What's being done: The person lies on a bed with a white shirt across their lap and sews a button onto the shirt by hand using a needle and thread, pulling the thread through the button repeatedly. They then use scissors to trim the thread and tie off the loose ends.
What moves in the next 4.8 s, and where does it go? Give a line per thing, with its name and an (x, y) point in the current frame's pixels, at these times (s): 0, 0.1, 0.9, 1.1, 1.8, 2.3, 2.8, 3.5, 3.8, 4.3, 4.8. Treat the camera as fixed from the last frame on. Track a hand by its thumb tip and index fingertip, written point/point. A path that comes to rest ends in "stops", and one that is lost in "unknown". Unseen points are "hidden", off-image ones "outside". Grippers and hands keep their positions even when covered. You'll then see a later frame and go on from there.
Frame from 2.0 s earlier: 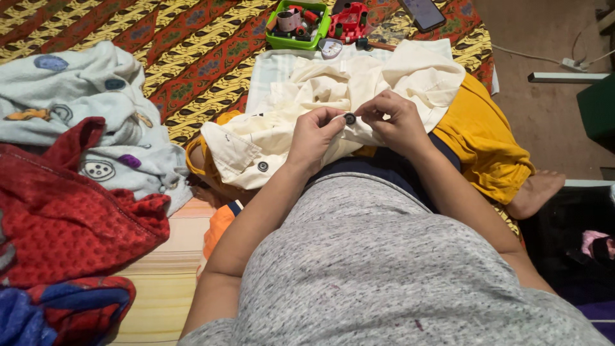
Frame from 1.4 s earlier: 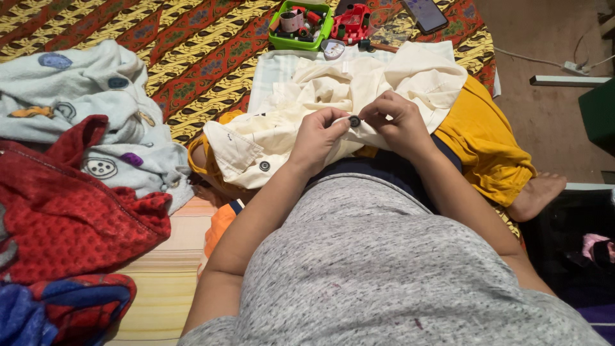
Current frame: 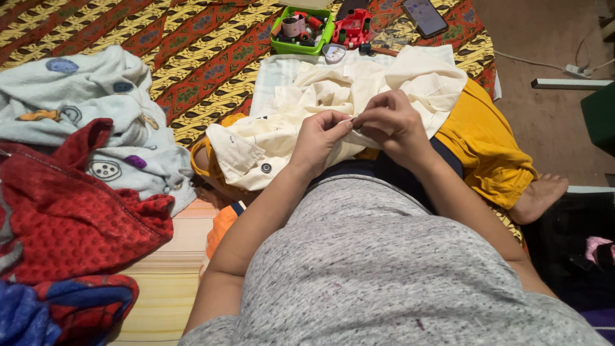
white shirt: (338, 108) (338, 108) (338, 106) (338, 106) (338, 105) (338, 105) (340, 100) (346, 96) stops
needle with thread: (354, 120) (360, 117) (414, 91) (424, 88) (359, 120) (359, 122) (358, 127) (363, 119) (365, 118) (376, 114) (396, 89)
black button: (354, 123) (354, 123) (353, 122) (352, 120) (350, 120) (348, 121) (353, 124) (363, 122) (365, 122) (367, 129) (362, 126)
left hand: (349, 123)/(352, 122) (350, 124)/(352, 123) (348, 122)/(348, 123) (346, 121)/(344, 120) (344, 121)/(339, 120) (342, 121)/(338, 119) (347, 124)/(347, 121) (355, 123)/(352, 119) (359, 125)/(360, 116) (362, 132)/(363, 124) (358, 129)/(359, 125)
right hand: (364, 132)/(359, 122) (356, 135)/(354, 126) (427, 83)/(419, 89) (439, 83)/(428, 89) (365, 126)/(363, 121) (366, 135)/(361, 123) (360, 133)/(363, 126) (371, 119)/(364, 118) (374, 116)/(371, 115) (385, 96)/(380, 104) (407, 83)/(401, 86)

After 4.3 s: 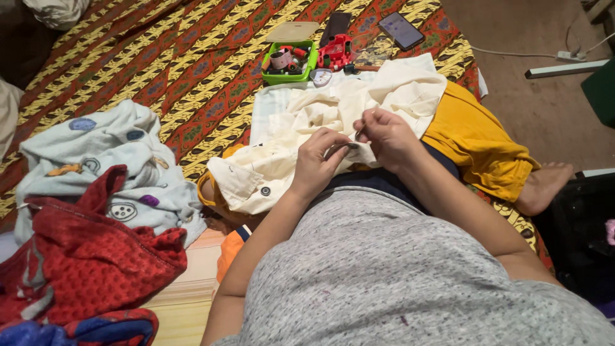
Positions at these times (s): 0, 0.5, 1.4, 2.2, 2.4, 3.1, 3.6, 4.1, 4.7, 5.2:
needle with thread: (361, 130) (376, 105) (343, 129) (346, 134) (344, 132) (347, 137) (339, 136) hidden hidden (361, 128)
black button: (352, 145) (349, 143) (353, 148) (344, 141) (341, 139) (344, 143) (340, 137) hidden hidden (349, 144)
left hand: (348, 149)/(347, 141) (345, 146)/(346, 142) (348, 150)/(350, 145) (340, 141)/(342, 140) (337, 140)/(340, 138) (338, 142)/(342, 141) (334, 138)/(338, 136) (338, 142)/(340, 140) (343, 145)/(346, 145) (342, 145)/(342, 145)
right hand: (366, 112)/(363, 120) (384, 98)/(380, 102) (348, 130)/(342, 126) (362, 136)/(349, 133) (361, 137)/(347, 131) (355, 136)/(350, 136) (347, 141)/(344, 133) (342, 142)/(343, 140) (353, 144)/(349, 142) (365, 120)/(366, 122)

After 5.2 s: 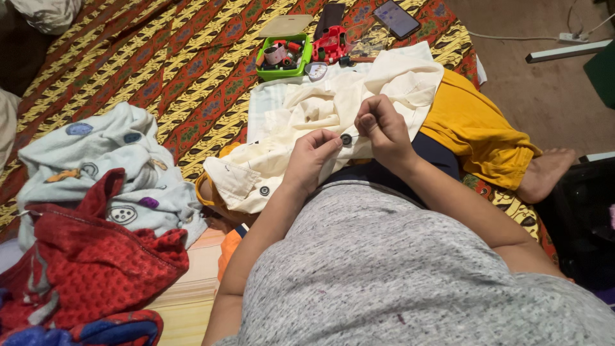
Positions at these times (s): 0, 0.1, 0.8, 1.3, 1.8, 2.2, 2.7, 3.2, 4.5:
white shirt: (329, 116) (329, 116) (329, 116) (330, 115) (339, 115) (353, 108) (357, 101) (356, 107) (353, 101)
needle with thread: (357, 123) (356, 119) hidden hidden hidden hidden hidden hidden (359, 88)
black button: (346, 140) (346, 139) (343, 132) (348, 122) (349, 101) (351, 102) (356, 94) (354, 99) (345, 92)
left hand: (339, 141)/(339, 141) (339, 140)/(340, 140) (338, 137)/(339, 135) (320, 142)/(306, 139) (316, 115)/(311, 101) (350, 105)/(349, 104) (355, 95)/(355, 96) (351, 100)/(352, 100) (340, 96)/(342, 94)
right hand: (362, 115)/(363, 117) (358, 114)/(359, 116) (346, 135)/(351, 130) (348, 124)/(357, 121) (352, 101)/(358, 99) (358, 98)/(359, 99) (363, 92)/(364, 94) (360, 96)/(362, 98) (364, 80)/(355, 77)

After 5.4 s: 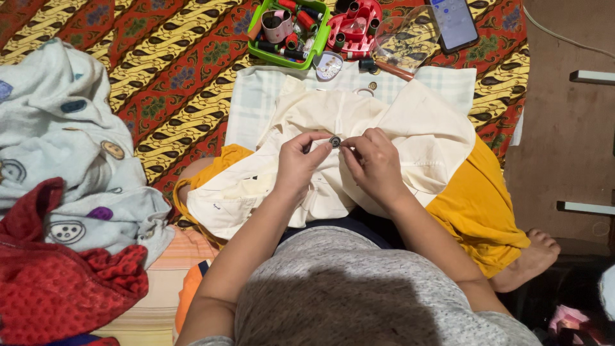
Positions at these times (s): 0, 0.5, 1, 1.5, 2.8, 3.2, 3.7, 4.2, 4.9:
needle with thread: (343, 145) (344, 145) (340, 151) (360, 127) (393, 117) (398, 116) (404, 116) (395, 114) (399, 116)
black button: (335, 141) (337, 145) (340, 147) (341, 145) (342, 147) (345, 150) (347, 154) (345, 154) (338, 152)
left hand: (331, 146)/(333, 137) (330, 147)/(332, 139) (334, 147)/(337, 143) (335, 147)/(335, 143) (336, 151)/(340, 145) (339, 153)/(342, 147) (341, 158)/(343, 152) (344, 160)/(345, 149) (324, 159)/(323, 155)
right hand: (344, 149)/(346, 145) (351, 137)/(346, 130) (350, 138)/(343, 140) (370, 122)/(367, 127) (408, 109)/(403, 112) (400, 117)/(408, 113) (414, 107)/(412, 111) (404, 112)/(399, 112) (415, 109)/(407, 116)

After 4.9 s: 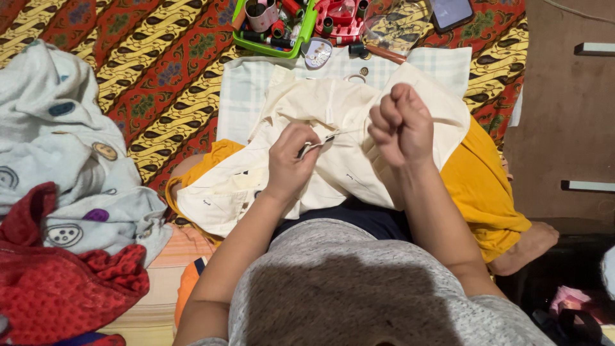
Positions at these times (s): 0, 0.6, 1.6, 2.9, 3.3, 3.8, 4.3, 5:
white shirt: (336, 147) (337, 148) (336, 147) (338, 138) (326, 135) (314, 156) stops
needle with thread: (390, 98) (362, 140) (335, 131) (341, 130) (269, 190) (252, 200) (243, 179) (244, 163)
left hand: (316, 146)/(314, 142) (312, 147)/(314, 145) (323, 142)/(326, 137) (268, 133)/(269, 124) (228, 138)/(212, 133) (237, 177)/(236, 166) (249, 185)/(246, 166) (230, 188)/(232, 174)
right hand: (407, 89)/(398, 97) (369, 138)/(364, 134) (341, 136)/(335, 130) (341, 125)/(341, 123) (285, 200)/(278, 196) (272, 220)/(268, 218) (249, 173)/(248, 170) (249, 157)/(248, 156)

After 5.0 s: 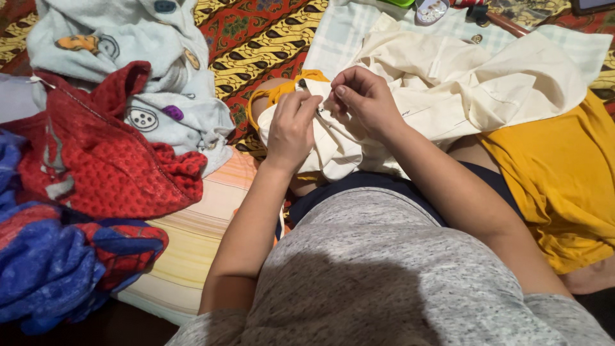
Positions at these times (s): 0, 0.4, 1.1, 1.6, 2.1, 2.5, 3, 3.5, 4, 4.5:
needle with thread: (330, 93) (327, 91) (322, 113) (319, 114) (323, 111) (329, 109) stops
left hand: (310, 112)/(320, 96) (310, 109)/(316, 103) (312, 108)/(310, 104) (313, 109)/(310, 107) (322, 121)/(320, 116) (318, 123)/(318, 119) (311, 126)/(313, 124) (319, 102)/(306, 113) (326, 117)/(327, 113) (312, 126)/(315, 125)
right hand: (338, 87)/(336, 87) (344, 78)/(341, 76) (332, 115)/(328, 110) (330, 117)/(324, 112) (325, 114)/(325, 110) (333, 99)/(336, 101) (345, 85)/(343, 93) (342, 88)/(342, 94) (342, 91)/(342, 95) (346, 87)/(344, 93)

